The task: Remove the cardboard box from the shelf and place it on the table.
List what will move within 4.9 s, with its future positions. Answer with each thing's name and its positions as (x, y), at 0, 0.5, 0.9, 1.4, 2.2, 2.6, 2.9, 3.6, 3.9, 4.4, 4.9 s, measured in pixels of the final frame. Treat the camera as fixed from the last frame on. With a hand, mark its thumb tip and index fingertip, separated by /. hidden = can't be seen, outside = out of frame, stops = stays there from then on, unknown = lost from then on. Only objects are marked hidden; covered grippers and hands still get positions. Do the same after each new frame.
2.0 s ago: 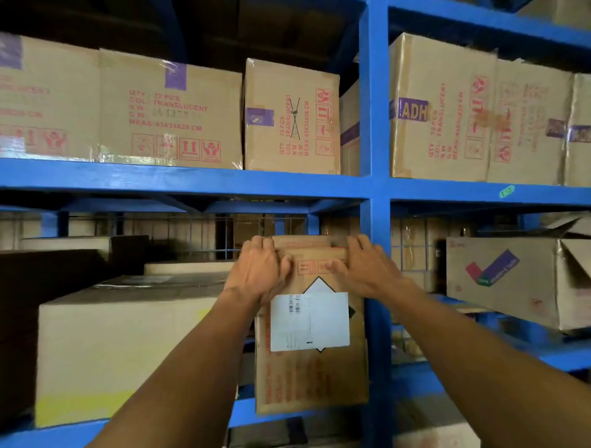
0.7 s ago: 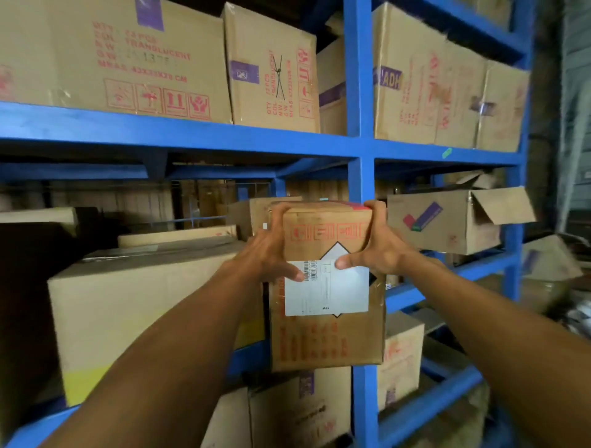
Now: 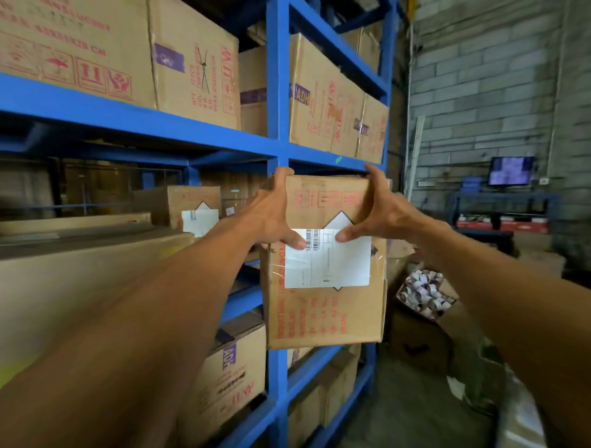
brown cardboard box with red print and diamond mark: (326, 263) (493, 290) outside hidden hidden hidden hidden hidden hidden hidden hidden
left hand: (304, 246)/(296, 176) (470, 278)/(462, 205) outside unknown
right hand: (334, 239)/(366, 164) (503, 276)/(549, 216) outside unknown

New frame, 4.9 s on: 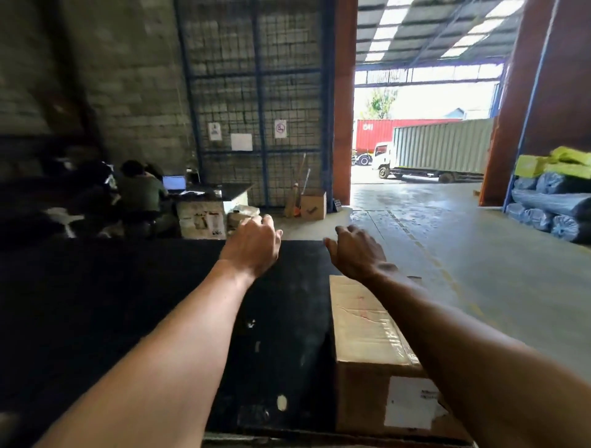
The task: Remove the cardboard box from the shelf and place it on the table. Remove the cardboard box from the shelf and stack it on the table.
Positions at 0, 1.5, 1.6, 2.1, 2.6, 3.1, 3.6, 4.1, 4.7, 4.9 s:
wide cardboard box with yellow print and white label: hidden hidden hidden hidden hidden hidden hidden (61, 234) (352, 209) (408, 233)

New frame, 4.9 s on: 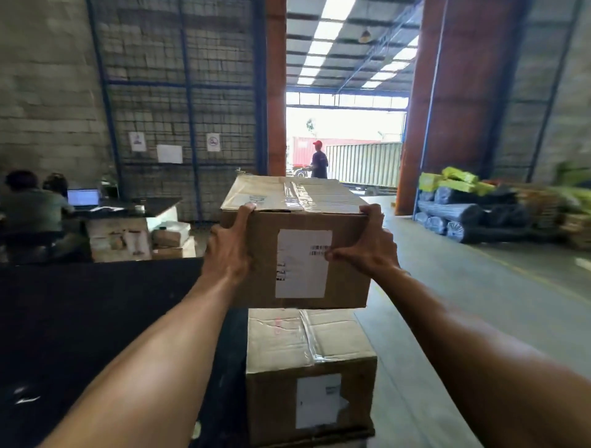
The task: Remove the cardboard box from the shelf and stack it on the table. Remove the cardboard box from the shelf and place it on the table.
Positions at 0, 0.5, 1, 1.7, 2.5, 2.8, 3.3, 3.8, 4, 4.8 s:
wide cardboard box with yellow print and white label: (297, 245) (314, 277) (307, 298) (306, 297) (314, 296) stops
left hand: (250, 253)/(252, 204) (279, 294)/(274, 244) (283, 319)/(274, 268) (271, 322)/(269, 280) (268, 255)/(253, 248) (159, 221)/(142, 224) outside unknown
right hand: (321, 250)/(357, 211) (343, 287)/(378, 245) (339, 310)/(371, 269) (349, 314)/(364, 267) (330, 240)/(335, 230) (218, 209)/(229, 206) outside unknown

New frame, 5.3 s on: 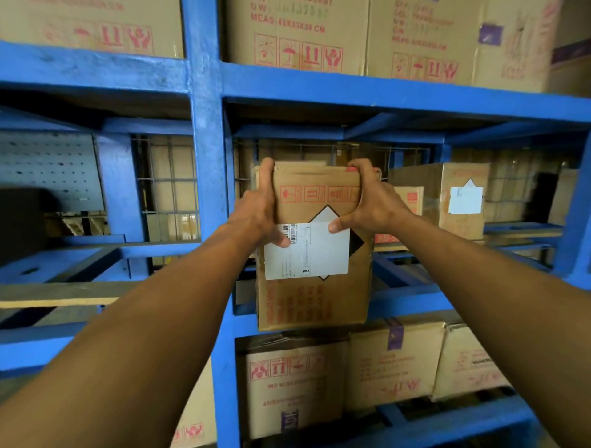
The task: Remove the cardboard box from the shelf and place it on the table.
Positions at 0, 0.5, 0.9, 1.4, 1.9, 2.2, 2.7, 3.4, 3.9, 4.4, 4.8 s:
brown cardboard box with red print and diamond mark: (314, 248) (410, 244) outside hidden hidden hidden hidden hidden hidden hidden hidden
left hand: (289, 246)/(269, 160) (378, 238)/(365, 140) outside unknown
right hand: (329, 228)/(345, 167) (428, 228)/(475, 148) outside unknown

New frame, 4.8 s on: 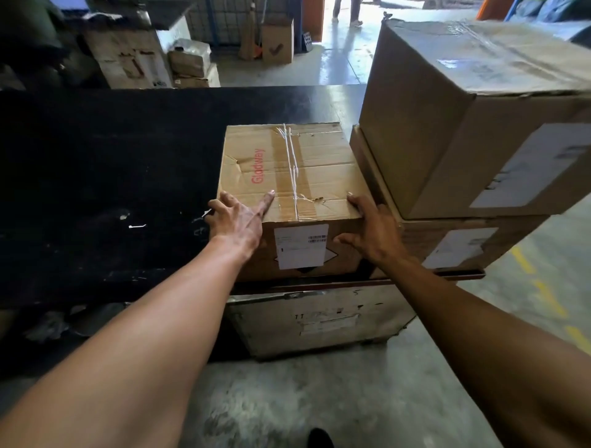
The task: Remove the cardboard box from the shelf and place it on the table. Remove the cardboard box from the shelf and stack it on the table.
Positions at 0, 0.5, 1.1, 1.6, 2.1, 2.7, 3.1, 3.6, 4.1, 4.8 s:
brown cardboard box with red print and diamond mark: (291, 201) (292, 203) (265, 185) stops
left hand: (258, 233)/(269, 186) (243, 219)/(265, 188) (270, 210)/(271, 186) (561, 130)/(566, 79) unknown
right hand: (336, 238)/(349, 198) (341, 235)/(351, 193) (357, 227)/(377, 218) outside unknown

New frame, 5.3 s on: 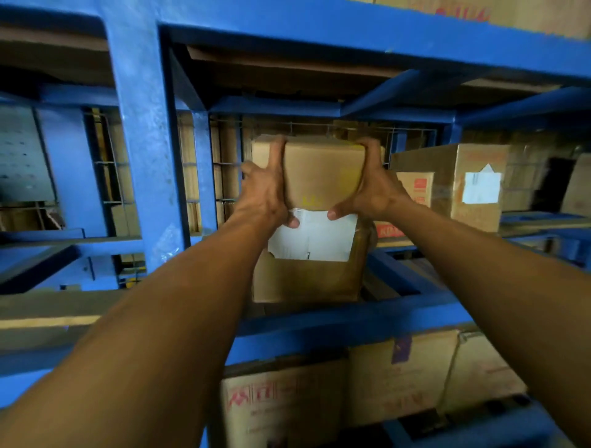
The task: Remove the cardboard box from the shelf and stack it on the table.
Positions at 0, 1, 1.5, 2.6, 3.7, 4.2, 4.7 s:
tan cardboard box with yellow print and torn label: (309, 222) outside hidden hidden hidden hidden hidden
left hand: (301, 222)/(287, 137) outside unknown
right hand: (331, 213)/(358, 141) outside unknown

